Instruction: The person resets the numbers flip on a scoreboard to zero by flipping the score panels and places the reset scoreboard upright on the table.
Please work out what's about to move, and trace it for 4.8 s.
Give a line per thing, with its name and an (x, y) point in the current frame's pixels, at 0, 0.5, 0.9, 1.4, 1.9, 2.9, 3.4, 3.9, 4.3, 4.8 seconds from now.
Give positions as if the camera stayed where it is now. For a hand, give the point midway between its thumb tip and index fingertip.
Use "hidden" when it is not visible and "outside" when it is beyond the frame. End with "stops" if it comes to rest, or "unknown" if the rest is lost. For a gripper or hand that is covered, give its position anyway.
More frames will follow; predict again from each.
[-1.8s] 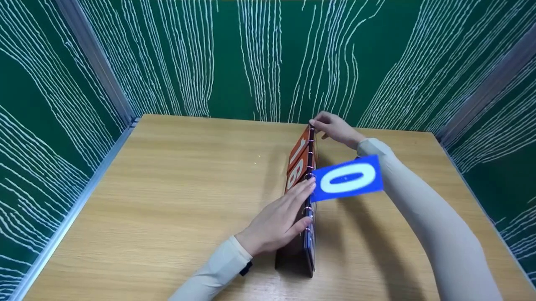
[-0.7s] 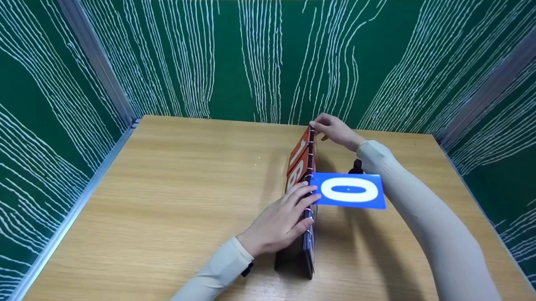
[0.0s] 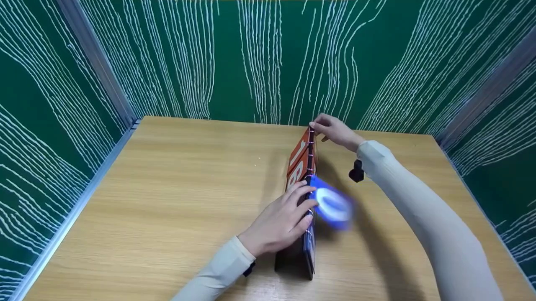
blue number 0 flip card: (332, 205) (316, 208) hidden hidden hidden hidden hidden hidden hidden hidden
left hand: (326, 207) (327, 207) (329, 205) (327, 203) (324, 202) (310, 186) (311, 180) (307, 165) (305, 164) (305, 171)
right hand: (321, 124) (321, 125) (322, 124) (321, 124) (326, 123) (325, 189) (310, 237) (311, 250) stops

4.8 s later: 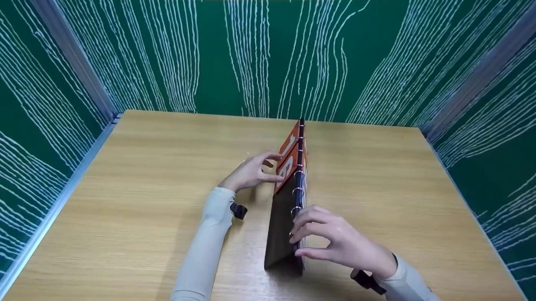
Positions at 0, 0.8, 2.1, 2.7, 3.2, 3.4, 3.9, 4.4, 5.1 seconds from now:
red number 6 flip card: (286, 169) (286, 164) (285, 163) (284, 163) (285, 163) (284, 163) (279, 163) (274, 160) (270, 147)
left hand: (295, 166) (299, 167) (291, 162) (289, 161) (285, 162) (284, 166) (279, 164) (265, 153) (257, 129)

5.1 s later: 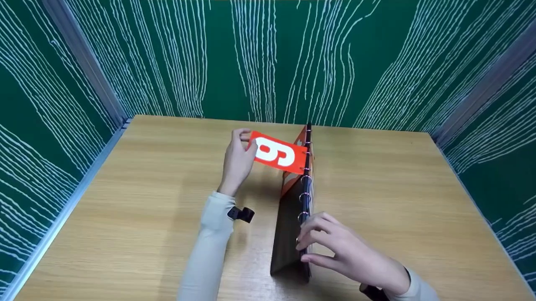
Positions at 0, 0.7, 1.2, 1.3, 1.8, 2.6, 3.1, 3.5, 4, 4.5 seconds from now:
red number 6 flip card: (277, 152) (288, 140) (308, 141) (316, 140) (338, 152) (318, 181) hidden hidden hidden hidden
left hand: (264, 134) (295, 138) (319, 153) (321, 157) (325, 167) (327, 169) (328, 168) (327, 167) (325, 163) (313, 152)

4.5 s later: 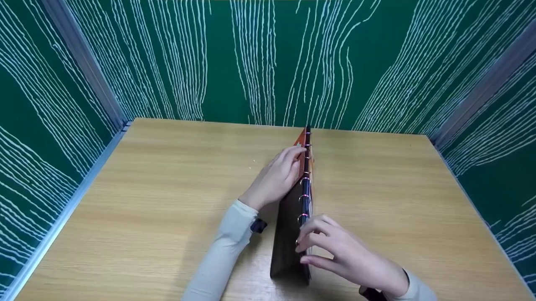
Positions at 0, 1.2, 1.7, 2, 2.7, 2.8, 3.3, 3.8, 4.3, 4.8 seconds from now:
left hand: (313, 154) (302, 178) (302, 179) (302, 179) (301, 181) (301, 180) (300, 177) (299, 175) (296, 180) (288, 180)

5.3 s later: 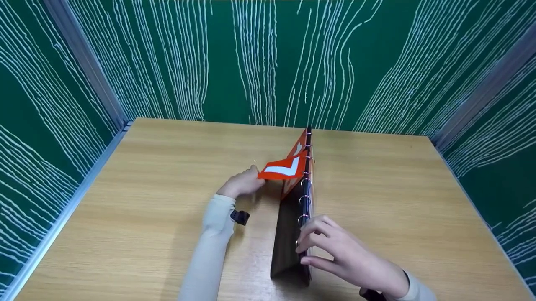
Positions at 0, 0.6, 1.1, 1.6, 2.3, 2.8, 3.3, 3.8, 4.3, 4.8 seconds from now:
red number 7 flip card: (283, 169) (280, 162) (281, 149) (292, 143) (320, 142) hidden hidden hidden hidden hidden
left hand: (272, 174) (271, 155) (278, 144) (301, 151) (315, 162) (319, 168) (320, 168) (319, 169) (317, 164) (306, 166)

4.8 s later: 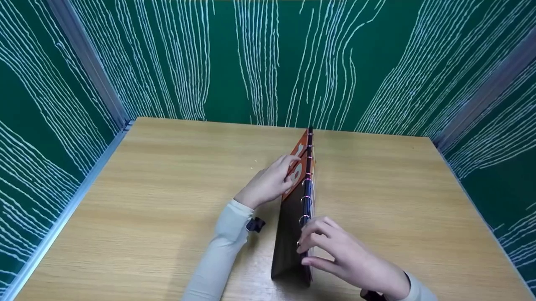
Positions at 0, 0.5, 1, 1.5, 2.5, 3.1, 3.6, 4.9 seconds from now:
red number 8 flip card: (296, 175) (296, 175) (295, 177) (296, 176) (295, 175) (296, 176) (294, 175) (286, 170)
left hand: (308, 166) (302, 178) (301, 181) (301, 181) (302, 185) (300, 186) (296, 186) (281, 175)

